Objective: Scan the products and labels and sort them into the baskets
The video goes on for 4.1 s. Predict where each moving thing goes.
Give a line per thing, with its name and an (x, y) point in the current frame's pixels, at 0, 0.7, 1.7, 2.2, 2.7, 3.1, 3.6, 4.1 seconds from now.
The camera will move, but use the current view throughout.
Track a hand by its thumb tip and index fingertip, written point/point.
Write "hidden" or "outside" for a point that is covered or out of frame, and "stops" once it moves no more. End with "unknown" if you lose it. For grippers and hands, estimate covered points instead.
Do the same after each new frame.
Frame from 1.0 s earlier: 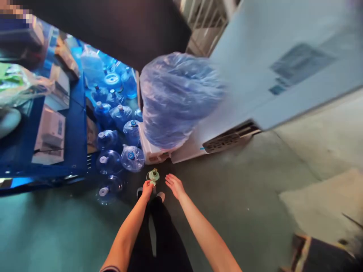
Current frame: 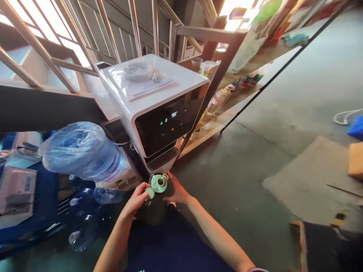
dark green water bottle: (162, 187) (170, 197) (170, 179) (170, 182) (165, 186) (162, 191) (161, 189) (163, 194)
mint green bottle lid with yellow straw: (159, 183) (165, 192) (170, 179) (169, 181) (165, 182) (162, 191) (164, 189) (163, 184)
left hand: (150, 195)/(153, 191) (168, 204)/(166, 183) (168, 184)/(170, 171) (166, 189)/(175, 176) (170, 184)/(159, 181) (161, 181)/(155, 192) (167, 194)/(157, 177) (166, 189)/(158, 187)
right hand: (165, 200)/(165, 176) (166, 214)/(165, 178) (166, 182)/(163, 170) (170, 193)/(165, 172) (166, 199)/(161, 178) (164, 200)/(158, 181) (164, 199)/(157, 180) (163, 206)/(156, 183)

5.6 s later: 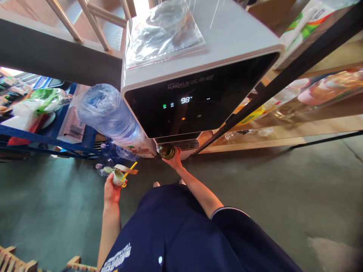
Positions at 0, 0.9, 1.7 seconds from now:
mint green bottle lid with yellow straw: (119, 178) hidden (107, 187)
right hand: (162, 159)/(172, 146) (168, 153)/(183, 146) (166, 142)/(170, 135)

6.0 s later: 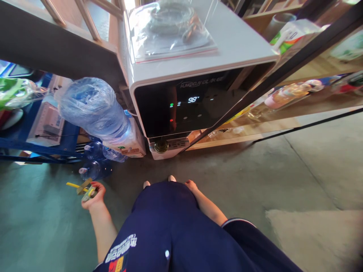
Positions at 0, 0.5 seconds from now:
left hand: (86, 197)/(89, 195) (92, 192)/(91, 193)

